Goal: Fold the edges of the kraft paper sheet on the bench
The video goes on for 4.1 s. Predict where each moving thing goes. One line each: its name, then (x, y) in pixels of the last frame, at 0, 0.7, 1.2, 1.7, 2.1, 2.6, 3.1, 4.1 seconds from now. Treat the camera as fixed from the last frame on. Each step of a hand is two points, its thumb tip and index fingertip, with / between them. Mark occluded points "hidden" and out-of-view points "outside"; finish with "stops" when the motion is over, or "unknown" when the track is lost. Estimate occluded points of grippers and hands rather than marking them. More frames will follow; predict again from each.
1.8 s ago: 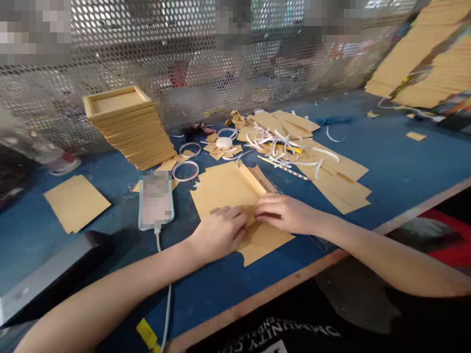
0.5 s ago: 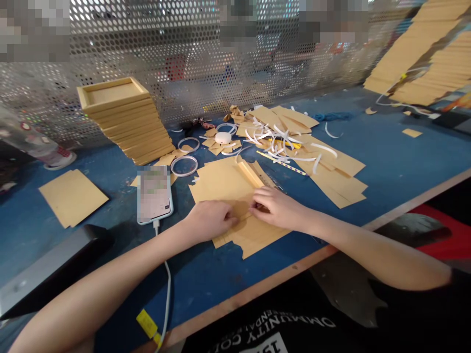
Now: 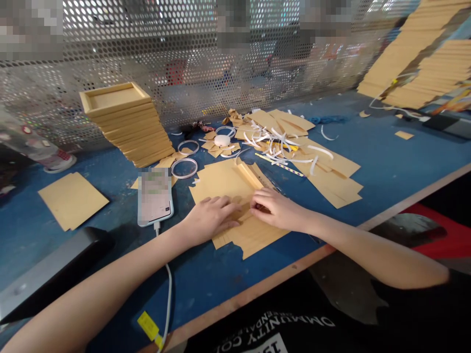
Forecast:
clear plastic ruler: (311, 234) (311, 234) (311, 234) (311, 234) (311, 234) (311, 234) (300, 206) (323, 232)
left hand: (239, 222)/(237, 212) (235, 224)/(255, 214) (234, 223)/(253, 216) (239, 224)/(253, 215) (242, 225)/(255, 215) (248, 223)/(256, 217) stops
right hand: (250, 209)/(255, 214) (254, 206)/(259, 209) (260, 203)/(267, 207) (261, 202)/(268, 206) (267, 192)/(271, 194) (278, 183)/(293, 191) (276, 187)/(279, 189) (280, 195)/(293, 203)

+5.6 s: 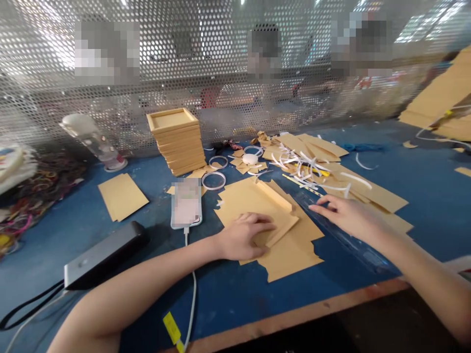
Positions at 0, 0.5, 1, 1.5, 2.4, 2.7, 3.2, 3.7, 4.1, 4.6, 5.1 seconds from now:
left hand: (267, 252)/(278, 230) (272, 259)/(277, 231) (271, 261)/(264, 250) (263, 248)/(262, 243) (252, 228)/(231, 192) (252, 227)/(231, 192) (232, 209)/(213, 185) (249, 219)/(234, 188) unknown
right hand: (309, 206)/(319, 207) (284, 233)/(285, 229) (290, 231)/(295, 232) (290, 229)/(288, 229) stops

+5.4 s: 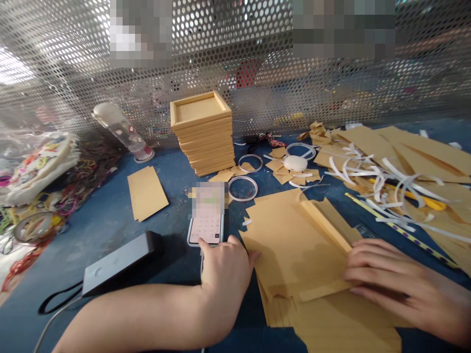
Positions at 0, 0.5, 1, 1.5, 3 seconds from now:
left hand: (251, 253)/(230, 255) (257, 258)/(227, 259) (266, 251)/(238, 244) (270, 235)/(254, 194) (278, 255)/(266, 212)
right hand: (355, 288)/(347, 284) (354, 290)/(347, 286) (355, 288)/(345, 285) (355, 290)/(345, 287) (346, 291)/(335, 284)

